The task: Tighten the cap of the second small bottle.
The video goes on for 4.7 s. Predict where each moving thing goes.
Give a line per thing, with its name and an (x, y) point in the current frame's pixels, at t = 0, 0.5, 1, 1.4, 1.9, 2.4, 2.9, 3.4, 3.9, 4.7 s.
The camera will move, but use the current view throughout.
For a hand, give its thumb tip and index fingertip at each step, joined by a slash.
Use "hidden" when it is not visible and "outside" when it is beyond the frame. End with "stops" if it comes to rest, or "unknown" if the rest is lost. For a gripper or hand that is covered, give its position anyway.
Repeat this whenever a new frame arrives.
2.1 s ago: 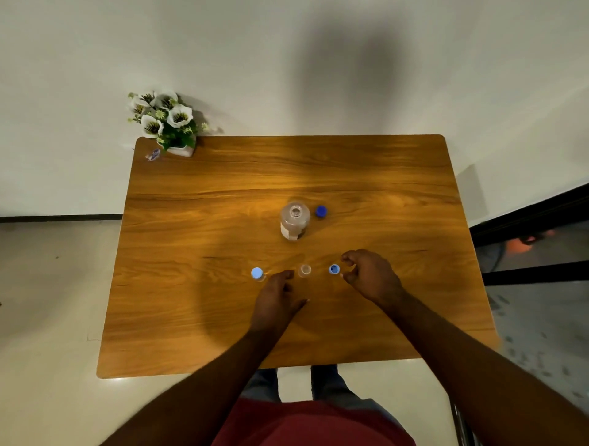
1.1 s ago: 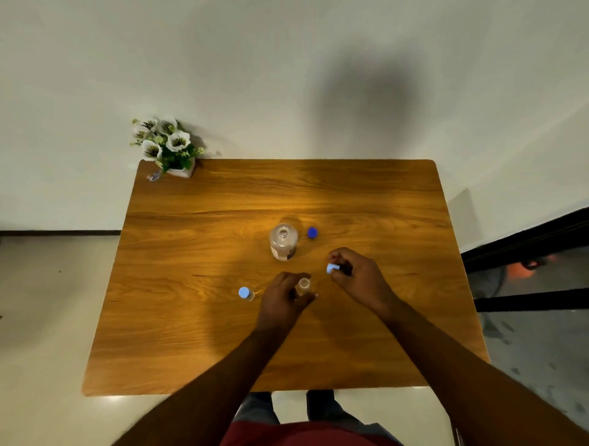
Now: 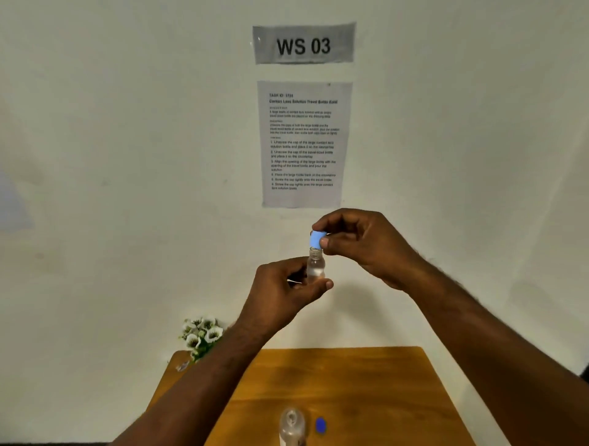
small clear travel bottle: (316, 266) (310, 243) (310, 235) (315, 235) (316, 236) (317, 238) (316, 236) (314, 248) (325, 355) outside
light blue cap: (318, 239) (308, 220) (307, 210) (312, 209) (313, 212) (314, 216) (313, 211) (310, 222) (324, 329) outside
left hand: (329, 281)/(322, 269) (324, 255)/(319, 246) (324, 247)/(318, 235) (328, 246)/(326, 233) (328, 245)/(323, 241) (328, 248)/(324, 243) (327, 247)/(323, 241) (327, 259)/(321, 250) (326, 377)/(319, 345) outside
right hand: (323, 242)/(317, 228) (311, 219)/(306, 206) (315, 204)/(304, 192) (315, 200)/(311, 192) (311, 206)/(314, 197) (306, 206)/(317, 202) (313, 210)/(314, 201) (309, 226)/(310, 207) (317, 338)/(325, 313) outside

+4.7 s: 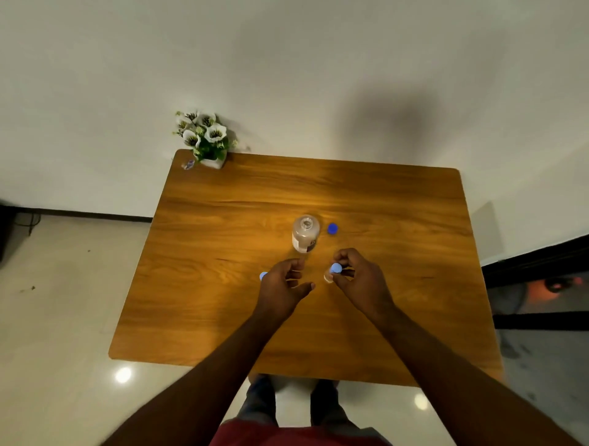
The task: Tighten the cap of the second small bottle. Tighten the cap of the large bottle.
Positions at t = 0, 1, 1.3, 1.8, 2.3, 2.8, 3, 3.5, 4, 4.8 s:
large clear solution bottle: (306, 235) (306, 235) (306, 235) (306, 223) (308, 210) (336, 129) (363, 35) hidden hidden hidden
dark blue cap: (332, 229) (332, 229) (332, 229) (332, 227) (335, 213) (369, 54) outside hidden hidden hidden
left hand: (313, 285)/(302, 263) (306, 258)/(283, 231) (306, 254)/(291, 219) (311, 251)/(306, 216) (314, 236)/(310, 208) (351, 148)/(337, 107) (381, 66)/(365, 7) outside outside outside
right hand: (331, 275)/(335, 259) (335, 249)/(341, 233) (336, 231)/(338, 217) (330, 230)/(330, 216) (331, 221)/(336, 209) (365, 62)/(374, 39) outside unknown

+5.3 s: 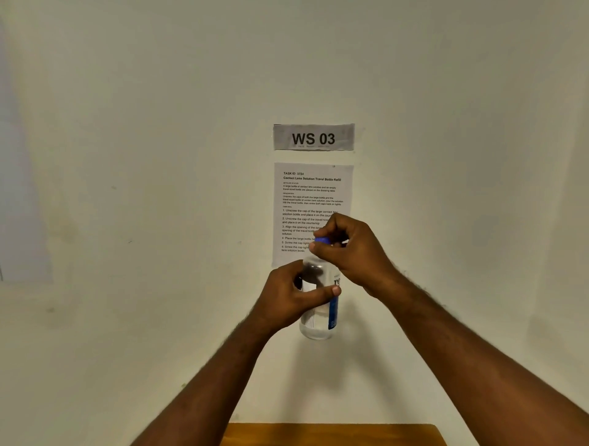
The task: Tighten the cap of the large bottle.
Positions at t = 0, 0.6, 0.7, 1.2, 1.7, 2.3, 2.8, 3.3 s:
large clear solution bottle: (319, 297) (319, 293) (320, 294) (319, 299) (315, 306) (310, 380) outside outside
dark blue cap: (321, 242) (316, 241) (322, 238) (319, 245) (315, 255) (312, 342) (301, 445) outside
left hand: (334, 284)/(323, 269) (332, 282)/(322, 267) (335, 283)/(322, 268) (333, 287)/(321, 272) (330, 297)/(318, 281) (323, 394)/(314, 359) outside outside
right hand: (310, 244)/(318, 237) (313, 238)/(314, 233) (310, 239)/(318, 234) (308, 245)/(317, 240) (304, 256)/(309, 244) (303, 378)/(309, 347) outside/(304, 442) outside

